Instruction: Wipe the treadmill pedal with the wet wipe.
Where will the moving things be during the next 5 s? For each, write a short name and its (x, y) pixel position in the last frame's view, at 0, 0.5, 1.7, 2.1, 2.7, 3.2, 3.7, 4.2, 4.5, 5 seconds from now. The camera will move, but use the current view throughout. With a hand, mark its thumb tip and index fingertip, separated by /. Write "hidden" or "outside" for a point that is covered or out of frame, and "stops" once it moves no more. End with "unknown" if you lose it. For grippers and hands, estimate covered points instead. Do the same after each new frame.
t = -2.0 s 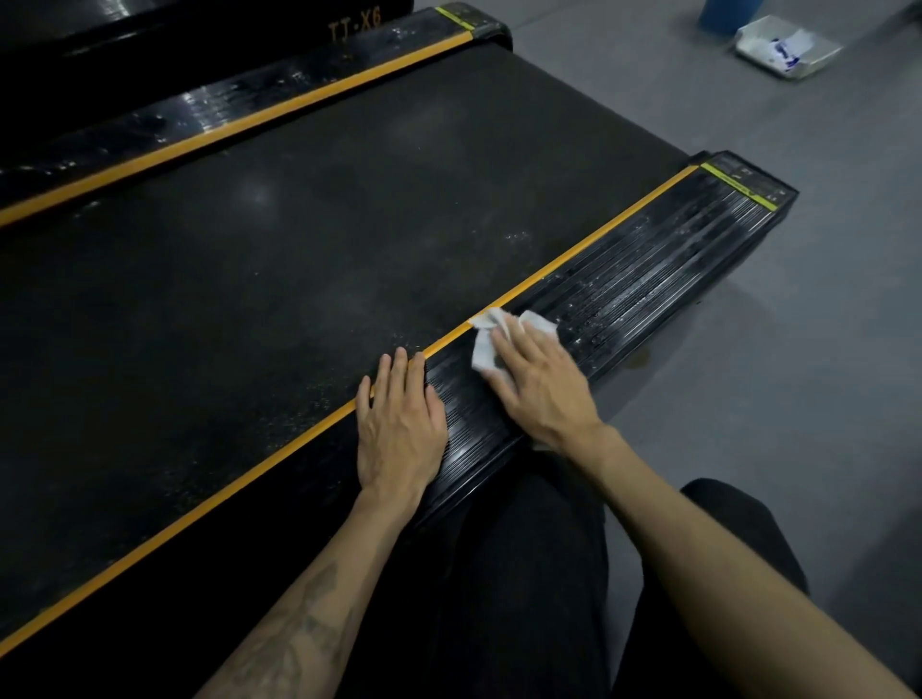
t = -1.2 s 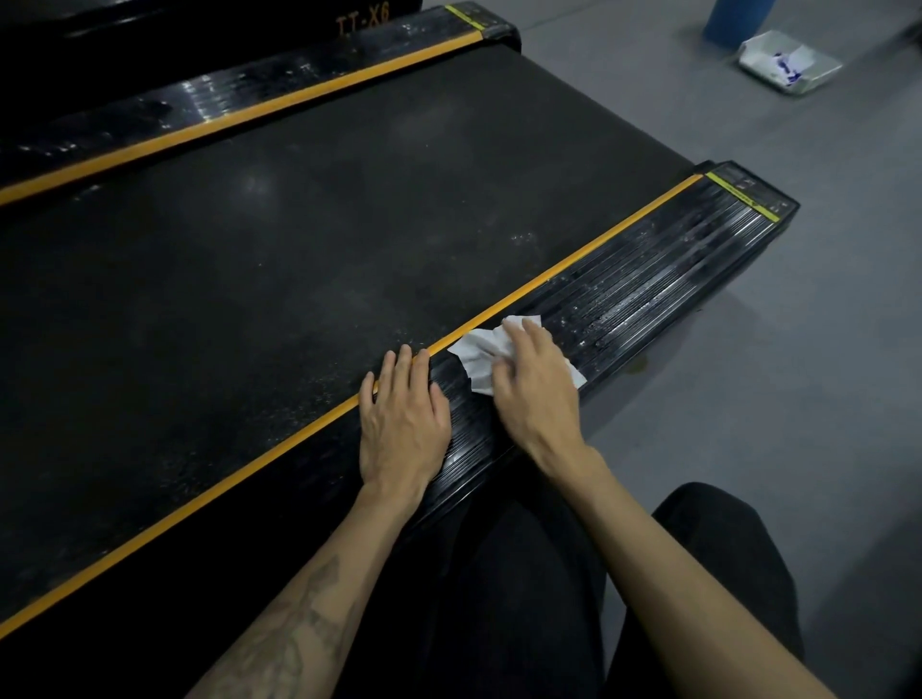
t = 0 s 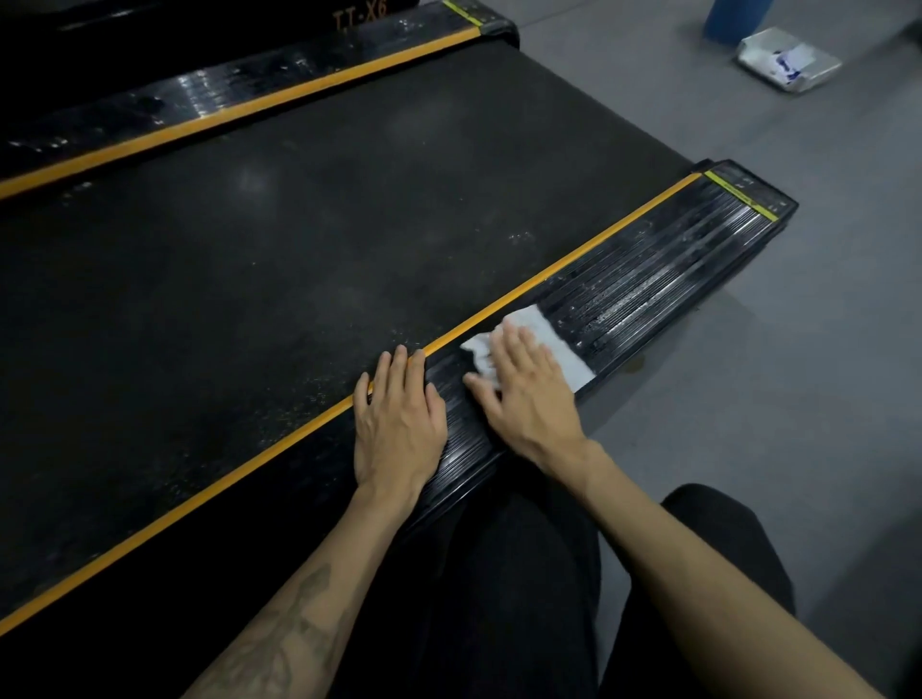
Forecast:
white wet wipe: (527, 347) (523, 347) (549, 357) (523, 373) (553, 366) (537, 377) (575, 352) (549, 374) stops
left hand: (427, 385)/(412, 355) (427, 387)/(412, 354) (434, 387)/(413, 354) (449, 397)/(437, 363) (452, 399)/(449, 368) (464, 411)/(453, 370) (469, 393)/(466, 368) (493, 376)/(485, 339) stops
right hand: (468, 374)/(495, 329) (487, 366)/(490, 331) (502, 368)/(518, 331) (489, 398)/(491, 356) (511, 387)/(529, 347) (513, 403)/(514, 358) (544, 368)/(559, 332) (525, 402)/(534, 364) (523, 396)/(538, 358) (534, 397)/(541, 358)

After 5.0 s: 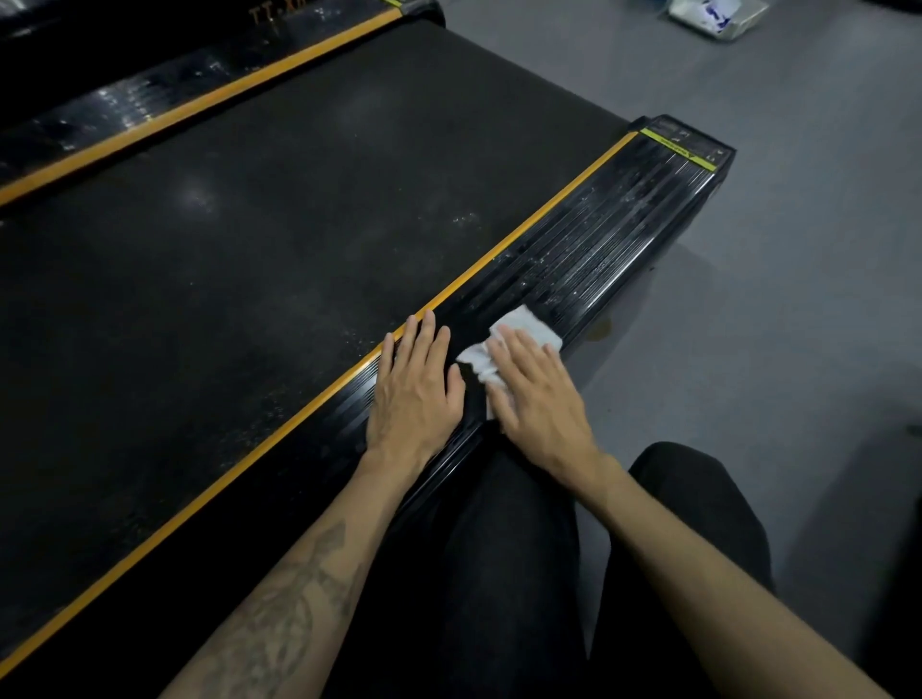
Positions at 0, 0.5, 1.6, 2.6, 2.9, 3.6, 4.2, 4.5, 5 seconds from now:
white wet wipe: (510, 350) (527, 336) (530, 333) (561, 306) (544, 325) (542, 316) (567, 280) (546, 302) (564, 274)
left hand: (450, 366)/(438, 329) (451, 366)/(438, 329) (452, 365)/(439, 329) (475, 338)/(445, 303) (473, 336)/(441, 300) stops
right hand: (493, 379)/(497, 338) (505, 357)/(519, 321) (502, 350)/(532, 315) (542, 329)/(555, 293) (534, 359)/(531, 315) (517, 349)/(509, 313) (544, 308)/(542, 276) (529, 338)/(514, 305) (539, 299)/(534, 270)

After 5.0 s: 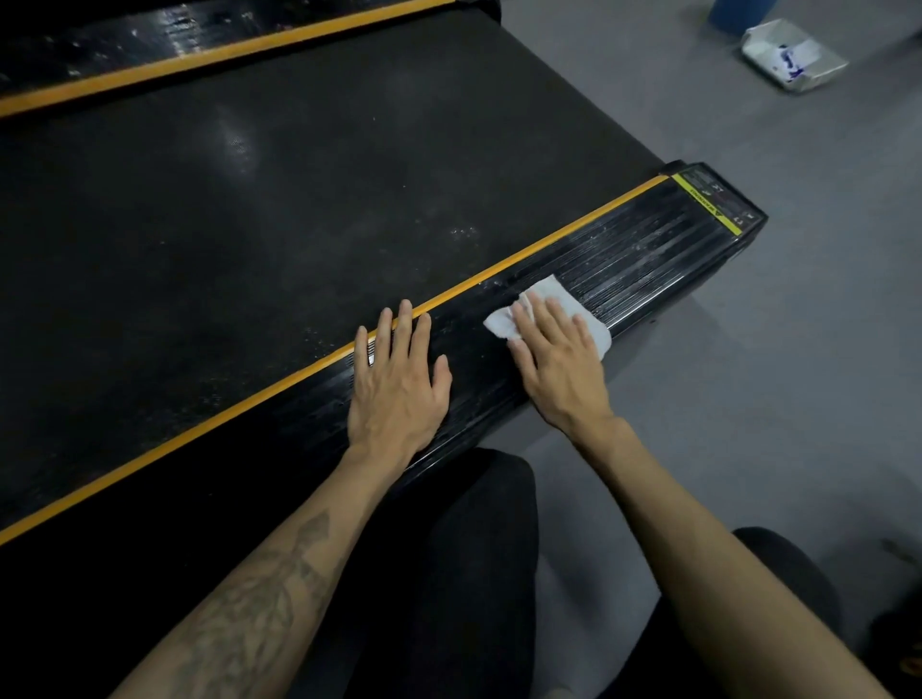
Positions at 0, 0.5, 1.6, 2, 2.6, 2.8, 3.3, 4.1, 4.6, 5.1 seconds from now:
white wet wipe: (549, 317) (542, 324) (526, 303) (520, 304) (501, 313) (504, 311) (486, 315) (519, 304) (549, 295) (524, 310)
left hand: (438, 356)/(416, 314) (434, 352)/(402, 312) (431, 349)/(403, 311) (430, 347)/(403, 311) (431, 346)/(403, 312) (430, 347)/(403, 313) (430, 345)/(405, 313) (430, 344)/(406, 312) (448, 351)/(446, 313) (472, 329)/(469, 293)
right hand: (515, 339)/(520, 305) (490, 334)/(507, 300) (496, 327)/(486, 294) (494, 325)/(474, 312) (466, 332)/(467, 292) (464, 327)/(468, 291) (466, 335)/(443, 303) (484, 321)/(480, 286) (511, 302)/(516, 273) (490, 327)/(486, 292)

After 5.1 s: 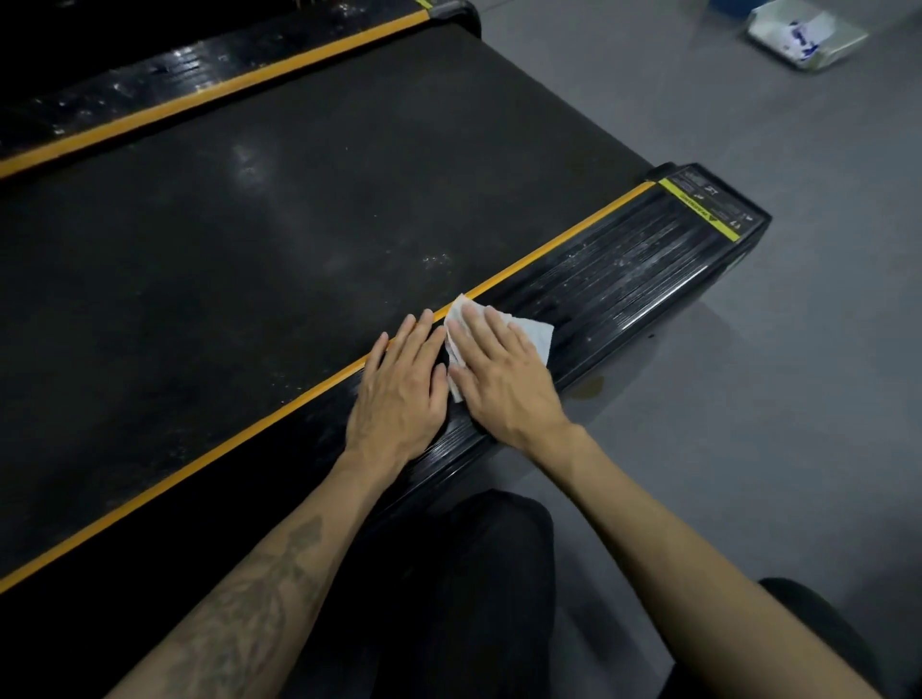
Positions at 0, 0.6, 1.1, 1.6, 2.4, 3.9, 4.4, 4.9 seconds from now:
white wet wipe: (494, 342) (528, 333) (513, 357) (557, 333) (563, 347) (548, 372) (573, 351) (574, 372)
left hand: (438, 366)/(437, 326) (429, 361)/(431, 324) (432, 362)/(430, 325) (437, 362)/(434, 324) (446, 368)/(441, 324) (447, 373)/(448, 337) (491, 352)/(491, 325) (510, 336)/(495, 297)
right hand: (455, 363)/(457, 323) (489, 353)/(497, 313) (483, 381)/(477, 342) (516, 349)/(522, 312) (522, 352)/(536, 316) (526, 396)/(536, 357) (554, 370)/(564, 331) (542, 389)/(553, 344)

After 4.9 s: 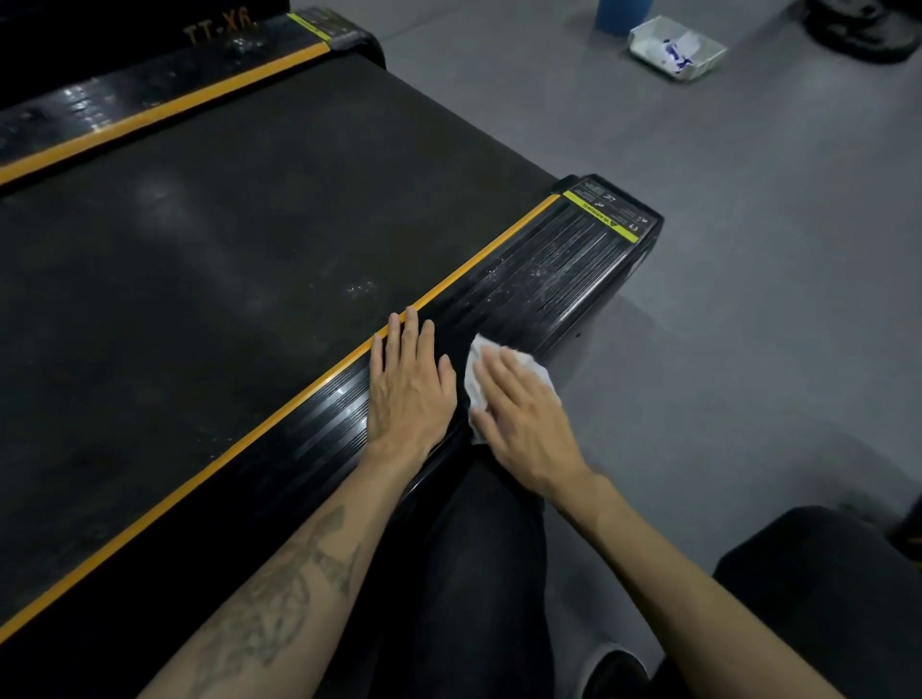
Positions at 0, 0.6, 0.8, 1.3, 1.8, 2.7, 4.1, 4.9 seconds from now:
white wet wipe: (506, 382) (528, 334) (518, 344) (541, 321) (531, 320) (509, 330) (525, 302) (514, 291)
right hand: (478, 402)/(483, 357) (508, 352)/(516, 318) (499, 374)/(492, 337) (517, 339)/(515, 307) (491, 337)/(499, 306) (480, 356)/(468, 321) (497, 330)/(484, 300) (490, 308)/(470, 287)

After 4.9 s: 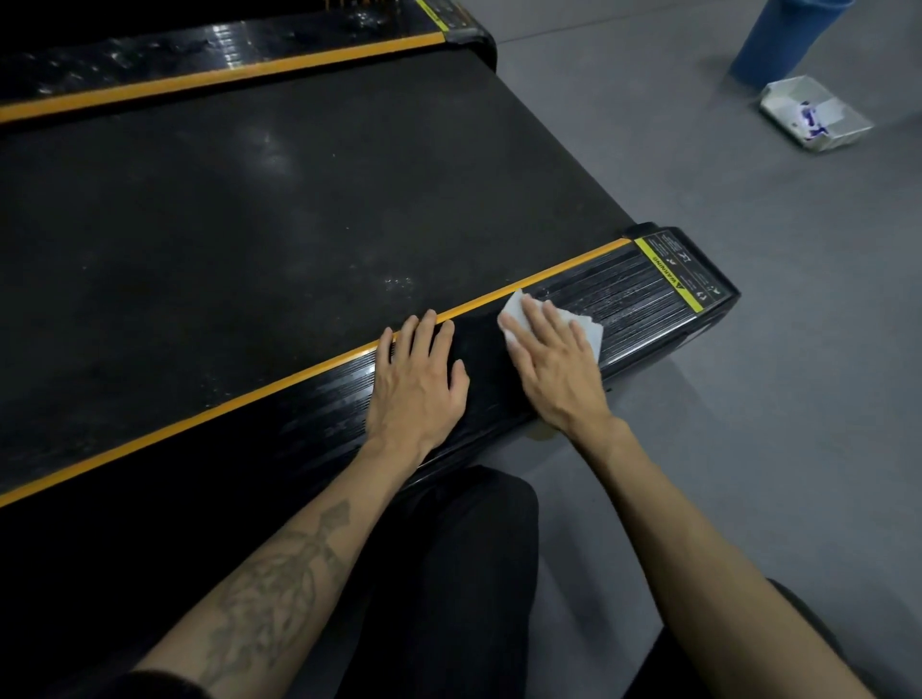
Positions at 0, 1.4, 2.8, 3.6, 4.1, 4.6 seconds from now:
white wet wipe: (549, 330) (522, 311) (521, 325) (558, 300) (529, 315) (541, 305)
left hand: (455, 362)/(442, 324) (450, 356)/(438, 326) (450, 357)/(437, 326) (451, 358)/(440, 326) (453, 357)/(449, 330) (478, 347)/(469, 308)
right hand: (517, 341)/(506, 312) (490, 324)/(482, 292) (485, 346)/(490, 298) (525, 306)/(532, 277) (488, 321)/(490, 288) (507, 315)/(507, 288)

